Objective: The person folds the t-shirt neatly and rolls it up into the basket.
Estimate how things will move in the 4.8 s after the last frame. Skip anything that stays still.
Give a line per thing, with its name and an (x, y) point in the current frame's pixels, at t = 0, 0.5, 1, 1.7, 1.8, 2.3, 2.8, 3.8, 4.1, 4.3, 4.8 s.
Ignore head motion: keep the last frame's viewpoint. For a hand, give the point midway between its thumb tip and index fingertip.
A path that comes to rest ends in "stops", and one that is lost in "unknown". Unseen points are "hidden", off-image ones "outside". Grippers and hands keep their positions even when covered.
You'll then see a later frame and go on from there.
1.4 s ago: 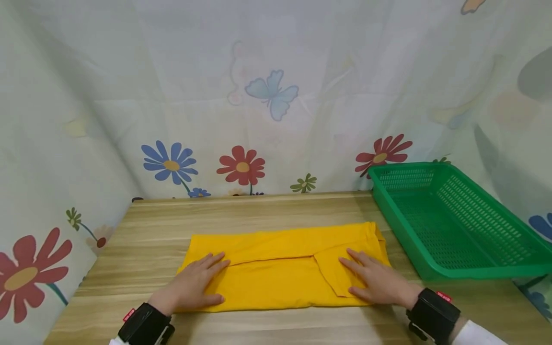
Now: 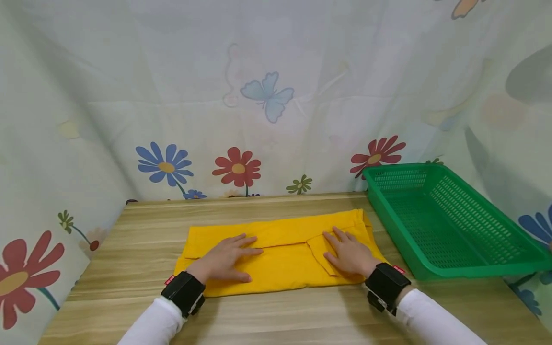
left hand: (262, 262) (269, 264) (274, 263) (286, 262) (286, 262) (277, 263) (259, 269) (278, 272) (284, 272) stops
right hand: (328, 242) (322, 236) (315, 233) (304, 230) (302, 230) (300, 230) (312, 224) (310, 227) (306, 227) (303, 226) (299, 225)

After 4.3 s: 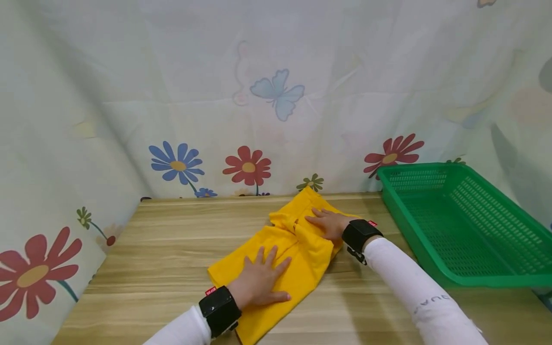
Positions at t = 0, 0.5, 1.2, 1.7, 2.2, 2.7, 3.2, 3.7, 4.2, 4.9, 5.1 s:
yellow t-shirt: (290, 251) (289, 251) (288, 252) (290, 253) (291, 254) (290, 253) (294, 256) (292, 255) (294, 256) (298, 247) (299, 244)
left hand: (295, 274) (295, 272) (279, 283) (276, 297) (287, 299) (295, 294) (292, 290) (272, 289) (284, 290) (297, 276) (296, 275)
right hand: (313, 227) (309, 226) (328, 222) (340, 223) (333, 219) (326, 213) (333, 208) (309, 263) (316, 267) (321, 249) (321, 245)

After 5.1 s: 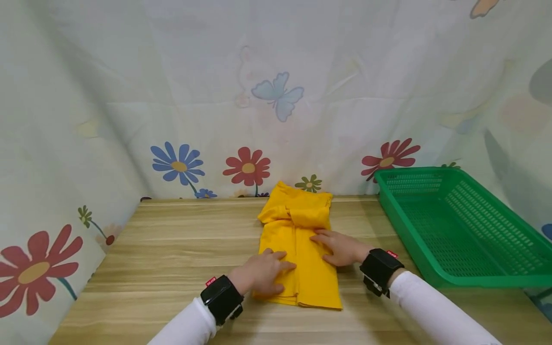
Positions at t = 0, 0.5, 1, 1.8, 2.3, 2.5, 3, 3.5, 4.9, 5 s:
yellow t-shirt: (298, 244) (298, 243) (298, 244) (297, 248) (297, 248) (297, 249) (298, 250) (297, 235) stops
left hand: (294, 274) (296, 273) (296, 277) (279, 293) (278, 298) (278, 300) (278, 301) (277, 270) (280, 244) (281, 249)
right hand: (320, 246) (319, 246) (323, 282) (326, 303) (328, 301) (328, 301) (331, 301) (330, 270) (323, 241) (321, 247)

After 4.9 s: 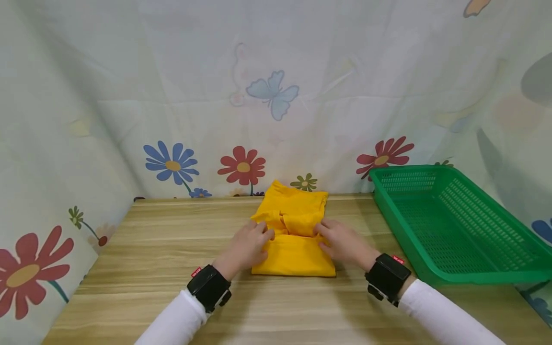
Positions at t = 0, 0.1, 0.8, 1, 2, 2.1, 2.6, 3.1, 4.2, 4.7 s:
yellow t-shirt: (293, 232) (293, 232) (292, 232) (292, 232) (292, 237) (293, 236) (293, 236) (292, 235) (296, 243) (296, 240)
left hand: (275, 243) (277, 249) (281, 272) (279, 268) (277, 274) (277, 272) (278, 268) (277, 280) (274, 277) (274, 274)
right hand: (319, 240) (316, 246) (312, 273) (314, 271) (321, 275) (321, 273) (316, 266) (320, 278) (319, 281) (321, 286)

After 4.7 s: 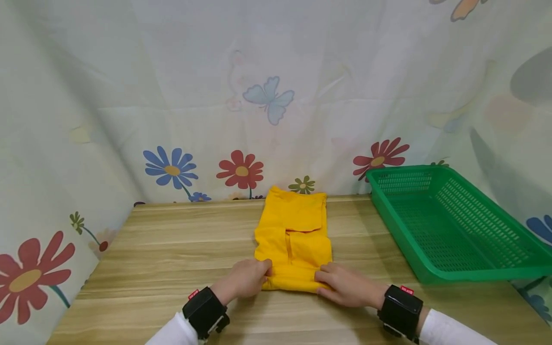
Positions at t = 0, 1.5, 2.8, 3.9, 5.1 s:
left hand: (273, 275) (276, 266) (278, 274) (276, 279) (280, 263)
right hand: (319, 286) (317, 274) (318, 274) (316, 283) (315, 261)

